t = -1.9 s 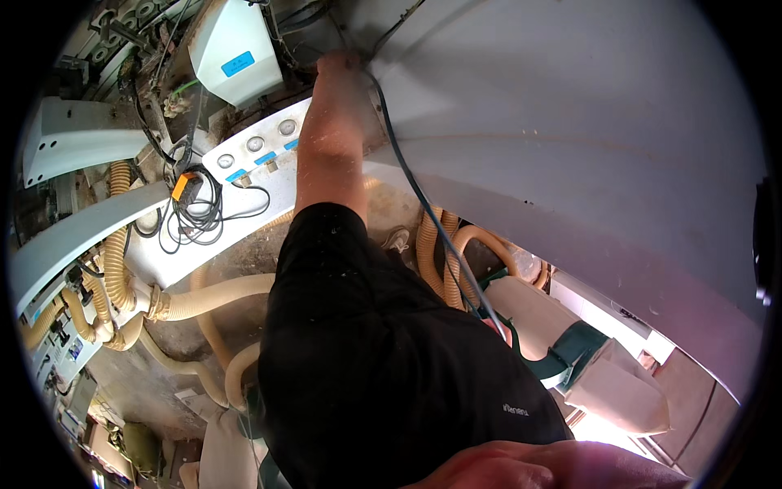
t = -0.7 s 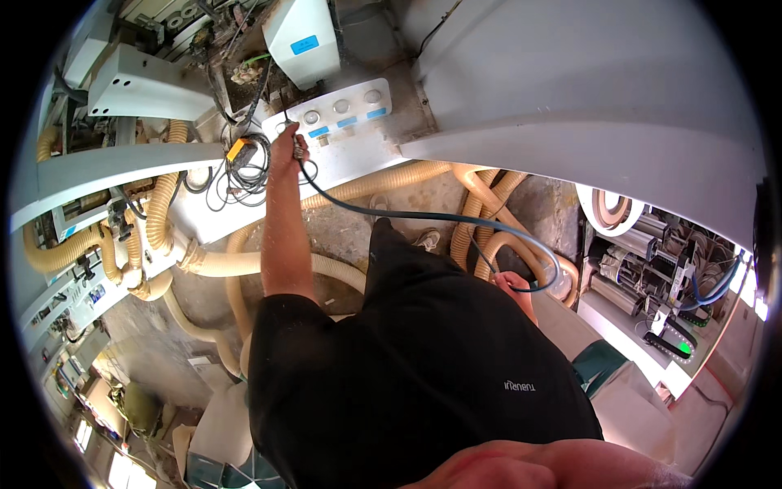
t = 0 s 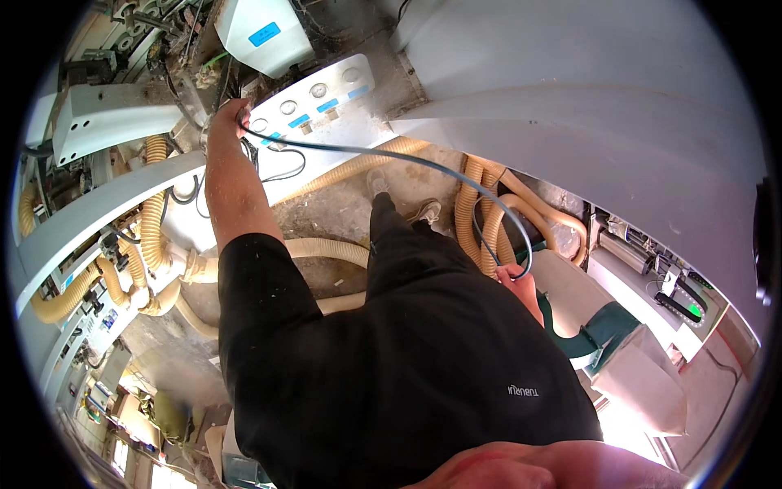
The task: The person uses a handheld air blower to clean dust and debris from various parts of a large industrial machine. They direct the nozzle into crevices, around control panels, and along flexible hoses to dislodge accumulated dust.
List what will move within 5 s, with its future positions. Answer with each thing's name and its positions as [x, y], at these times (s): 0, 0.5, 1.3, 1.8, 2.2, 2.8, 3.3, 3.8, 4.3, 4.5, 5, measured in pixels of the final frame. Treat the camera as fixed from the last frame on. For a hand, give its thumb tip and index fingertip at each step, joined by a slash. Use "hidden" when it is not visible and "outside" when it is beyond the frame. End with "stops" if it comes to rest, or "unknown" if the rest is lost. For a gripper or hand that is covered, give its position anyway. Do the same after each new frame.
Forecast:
metal air blow gun: [237, 112] [220, 153] [223, 144] [224, 138] [213, 145] [219, 136] [219, 137] [227, 140] [243, 153] [236, 163] [226, 168]
blue air hose: [415, 160] [379, 204] [383, 191] [367, 234] [377, 190] [377, 176] [382, 184] [385, 194] [418, 170] [420, 161] [418, 147]
coiled black cable with yellow and black adapter: [250, 161] [250, 161] [250, 161] [250, 161] [250, 161] [250, 161] [250, 161] [250, 161] [223, 161] stops
left hand: [245, 99]/[241, 107] [223, 139]/[224, 146] [222, 134]/[226, 140] [232, 122]/[229, 140] [215, 136]/[215, 143] [218, 128]/[220, 134] [216, 128]/[219, 135] [220, 121]/[227, 136] [230, 143]/[233, 149] [217, 154]/[228, 159] [219, 157]/[226, 161]
right hand: [500, 270]/[500, 276] [497, 269]/[498, 275] [497, 268]/[499, 272] [494, 268]/[496, 272] [493, 266]/[495, 270] [491, 264]/[493, 269] [490, 261]/[492, 268] [491, 261]/[493, 268] [488, 253]/[488, 260] stops

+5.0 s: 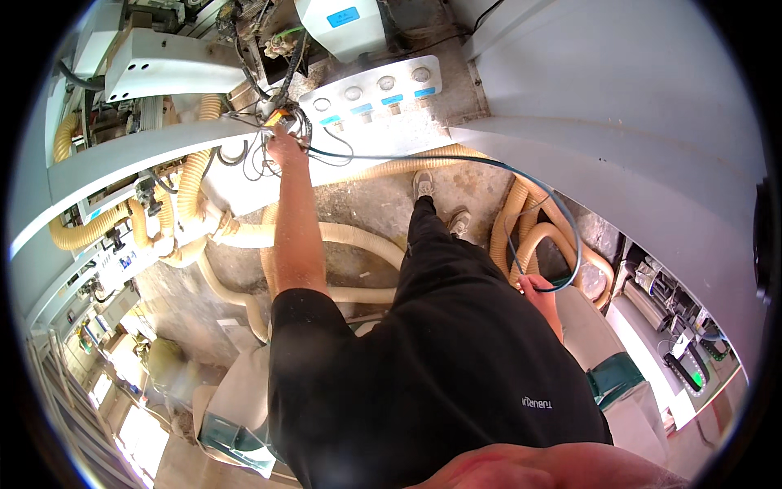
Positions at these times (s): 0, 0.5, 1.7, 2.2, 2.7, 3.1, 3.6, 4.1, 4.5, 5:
metal air blow gun: [283, 137] [329, 184] [310, 161] [294, 145] [284, 165] [289, 204] [300, 215] [284, 218] [374, 302] [345, 290]
blue air hose: [477, 159] [543, 165] [481, 215] [442, 230] [408, 260] [406, 287] [384, 259] [366, 240] [403, 365] [404, 314]
coiled black cable with yellow and black adapter: [283, 130] [281, 143] [295, 132] [291, 135] [291, 141] [293, 163] [293, 168] [299, 155] stops
left hand: [279, 125]/[285, 130] [335, 174]/[339, 184] [323, 162]/[314, 164] [308, 142]/[302, 147] [295, 162]/[288, 157] [298, 198]/[295, 190] [307, 212]/[317, 211] [292, 212]/[296, 208] [381, 311]/[381, 316] [337, 287]/[351, 287]
right hand: [522, 278]/[521, 285] [527, 271]/[524, 275] [542, 291]/[541, 296] [532, 297]/[534, 304] [528, 293]/[530, 291] [517, 285]/[518, 272] [321, 197]/[306, 182] [309, 161]/[306, 153] [399, 197]/[392, 181] [432, 343]/[412, 321]

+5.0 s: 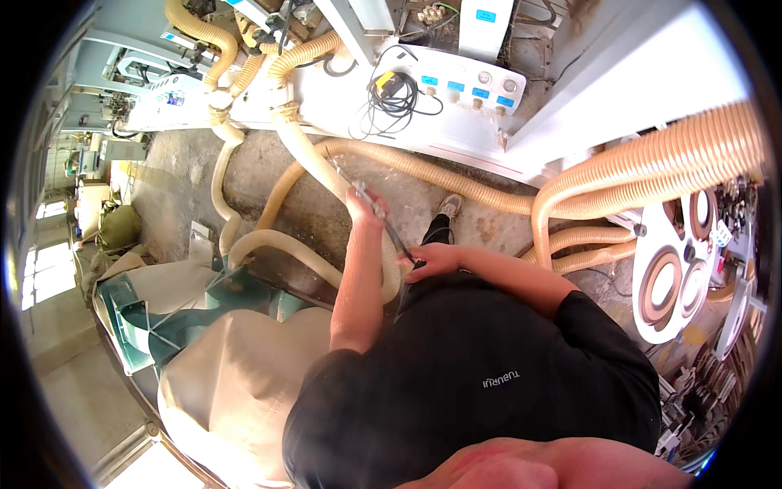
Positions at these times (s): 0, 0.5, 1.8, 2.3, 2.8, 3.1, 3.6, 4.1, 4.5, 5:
metal air blow gun: [360, 189] [387, 215] [424, 57] [442, 15] [461, 14] [474, 47] [477, 119] [488, 132] [482, 138] [433, 166]
blue air hose: [398, 242] [451, 310] [475, 263] [528, 193] [469, 224] [497, 249] [436, 273] [450, 281] [449, 289] [450, 290]
left hand: [355, 184]/[368, 189] [391, 219]/[392, 223] [430, 51]/[432, 61] [450, 5]/[454, 14] [474, 6]/[475, 20] [487, 38]/[495, 50] [463, 110]/[487, 131] [492, 124]/[505, 142] [488, 129]/[492, 141] [447, 155]/[450, 171]
right hand: [410, 282]/[398, 257] [550, 304]/[552, 298] [521, 342]/[519, 349] [519, 367]/[520, 369] [520, 345]/[517, 348] [522, 314]/[518, 318] [524, 340]/[518, 345] [530, 341]/[524, 346] [528, 349]/[522, 351] [528, 342]/[521, 346]

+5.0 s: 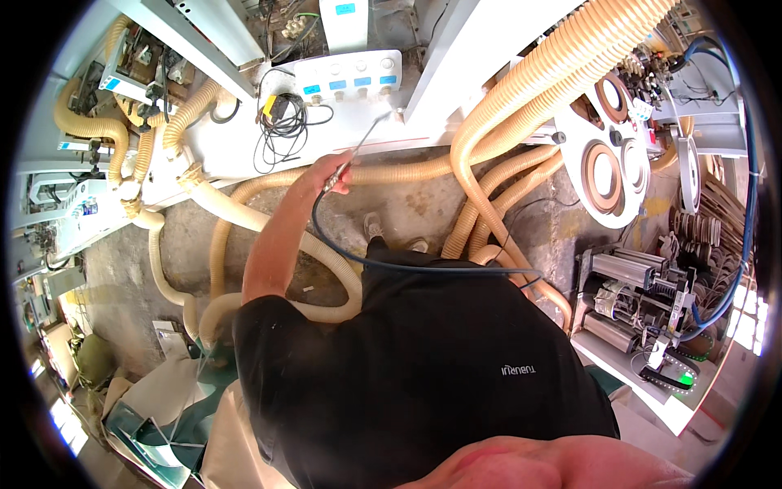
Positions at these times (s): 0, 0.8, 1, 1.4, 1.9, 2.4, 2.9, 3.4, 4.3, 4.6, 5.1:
metal air blow gun: [342, 166] [355, 245] [346, 263] [361, 310] [379, 350] [317, 347] [335, 222] [306, 190] [341, 120] [394, 92] [401, 66]
blue air hose: [409, 269] [461, 238] [461, 241] [440, 230] [413, 235] [408, 253] [438, 261] [424, 221] [517, 204] [398, 201] [458, 193]
left hand: [351, 151]/[360, 164] [360, 250]/[352, 254] [352, 257]/[344, 263] [360, 297]/[356, 301] [377, 339]/[377, 346] [323, 344]/[324, 349] [337, 220]/[338, 219] [309, 180]/[312, 186] [345, 111]/[347, 122] [403, 86]/[401, 95] [409, 53]/[408, 60]
right hand: [504, 281]/[499, 287] [500, 267]/[496, 274] [500, 270]/[496, 276] [507, 266]/[504, 271] [487, 247]/[487, 253] [487, 250]/[488, 257] [490, 265]/[488, 268] [482, 269]/[479, 273] [489, 256]/[485, 259] [491, 256]/[487, 258] [480, 260]/[476, 264]

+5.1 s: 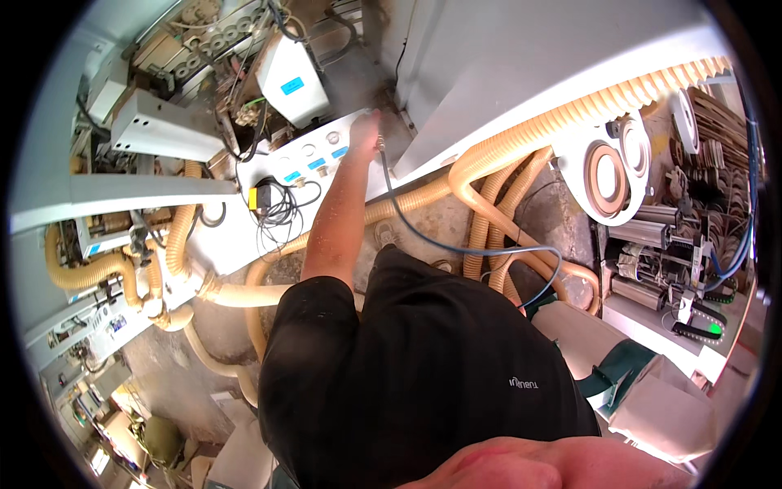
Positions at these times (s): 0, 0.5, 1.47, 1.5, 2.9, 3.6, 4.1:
metal air blow gun: [379, 130] [374, 87] [378, 65] [377, 65] [397, 95] [378, 86] [347, 156]
blue air hose: [470, 252] [471, 219] [430, 202] [430, 203] [438, 201] [437, 196] [491, 264]
left hand: [382, 113]/[383, 118] [386, 96]/[382, 92] [373, 57]/[376, 61] [373, 58]/[377, 61] [396, 88]/[395, 91] [369, 74]/[370, 77] [352, 151]/[355, 158]
right hand: [503, 297]/[499, 301] [500, 310]/[496, 315] [493, 310]/[491, 313] [493, 309]/[492, 312] [490, 305]/[489, 310] [490, 310]/[489, 315] [496, 280]/[492, 285]

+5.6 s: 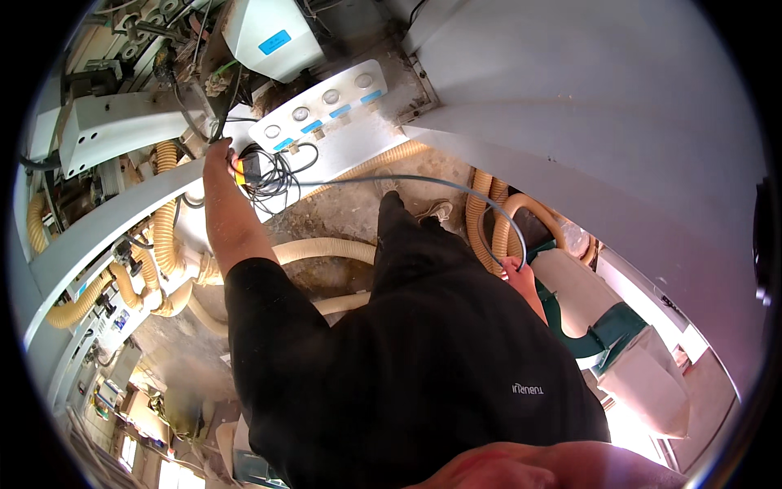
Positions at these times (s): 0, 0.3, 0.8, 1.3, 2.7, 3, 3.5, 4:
metal air blow gun: [229, 153] [235, 141] [234, 141] [232, 145] [220, 140] [219, 138] [219, 136] [228, 134]
blue air hose: [409, 177] [380, 216] [397, 170] [392, 188] [365, 198] [367, 191] [369, 177] [368, 182]
left hand: [229, 133]/[229, 144] [242, 127]/[238, 142] [235, 127]/[233, 135] [234, 131]/[232, 138] [221, 122]/[221, 124] [219, 121]/[221, 127] [225, 123]/[225, 126] [226, 115]/[230, 118]
right hand: [505, 260]/[502, 263] [499, 265]/[497, 269] [495, 263]/[494, 267] [496, 269]/[494, 274] [488, 270]/[488, 275] [483, 268]/[482, 273] stops

